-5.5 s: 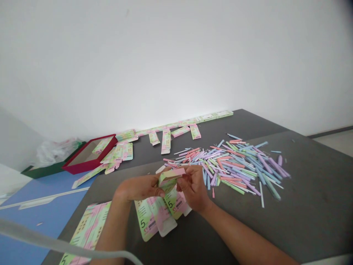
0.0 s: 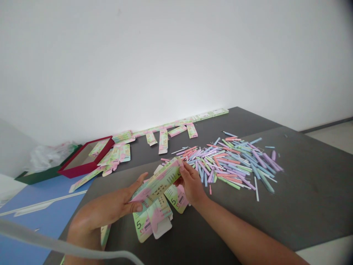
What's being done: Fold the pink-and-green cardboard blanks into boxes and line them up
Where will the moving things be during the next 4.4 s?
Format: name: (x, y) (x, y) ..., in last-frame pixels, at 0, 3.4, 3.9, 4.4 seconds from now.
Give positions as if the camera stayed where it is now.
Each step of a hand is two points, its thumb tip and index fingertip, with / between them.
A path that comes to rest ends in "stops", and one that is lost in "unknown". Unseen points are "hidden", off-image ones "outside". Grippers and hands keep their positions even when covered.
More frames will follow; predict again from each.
pink-and-green cardboard box blank: (157, 185) (170, 197) (178, 195) (174, 197)
left hand: (144, 204)/(148, 173) (169, 201)/(169, 167) (173, 213)/(171, 170) (166, 221)/(169, 180)
right hand: (180, 166)/(174, 167) (174, 183)/(169, 167) (172, 184)/(170, 169) (171, 195)/(169, 170)

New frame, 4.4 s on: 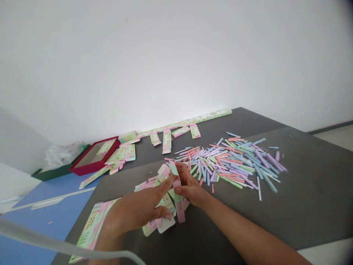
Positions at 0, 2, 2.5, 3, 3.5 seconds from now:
pink-and-green cardboard box blank: (177, 193) (172, 206) (172, 212) (171, 221) (170, 224)
left hand: (170, 215)/(172, 177) (152, 212)/(166, 180) (152, 217)/(167, 185) (149, 216)/(164, 187) (147, 218)/(162, 190)
right hand: (175, 191)/(172, 168) (175, 200)/(170, 166) (173, 211)/(164, 173) (173, 209)/(171, 186) (176, 203)/(171, 187)

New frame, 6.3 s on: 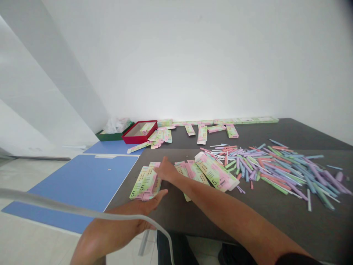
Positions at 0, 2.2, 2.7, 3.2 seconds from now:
pink-and-green cardboard box blank: (150, 180) (206, 157) stops
pink-and-green cardboard box blank: (216, 172) (224, 155) (229, 160) (225, 162)
right hand: (153, 170)/(160, 162) (221, 163)/(217, 160) (229, 163)/(232, 152) (225, 167)/(226, 160)

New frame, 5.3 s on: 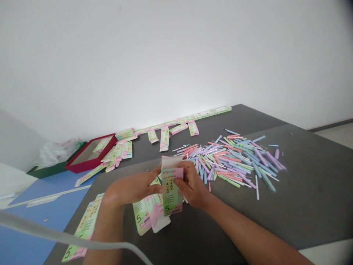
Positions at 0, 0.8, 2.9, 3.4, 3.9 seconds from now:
pink-and-green cardboard box blank: (172, 187) (171, 187) (180, 200) (180, 191) (181, 196)
left hand: (168, 189)/(168, 168) (157, 217)/(162, 174) (159, 208)/(161, 173) (174, 200)/(168, 172) (178, 211)/(176, 180)
right hand: (176, 181)/(178, 170) (176, 186)/(174, 170) (179, 170)/(179, 165) (189, 160)/(190, 158) (190, 159)/(186, 160)

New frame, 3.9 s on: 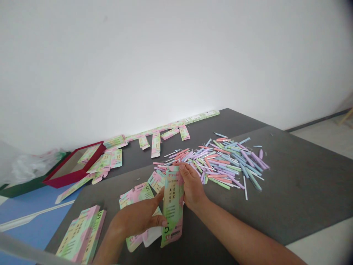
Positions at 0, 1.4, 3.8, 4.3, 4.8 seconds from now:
pink-and-green cardboard box blank: (173, 205) (168, 214) (164, 213) stops
left hand: (170, 221)/(168, 187) (161, 227)/(165, 213) unknown
right hand: (181, 165)/(176, 167) (168, 195)/(160, 194) (170, 198)/(159, 198) (168, 199)/(159, 200) (165, 203)/(158, 203)

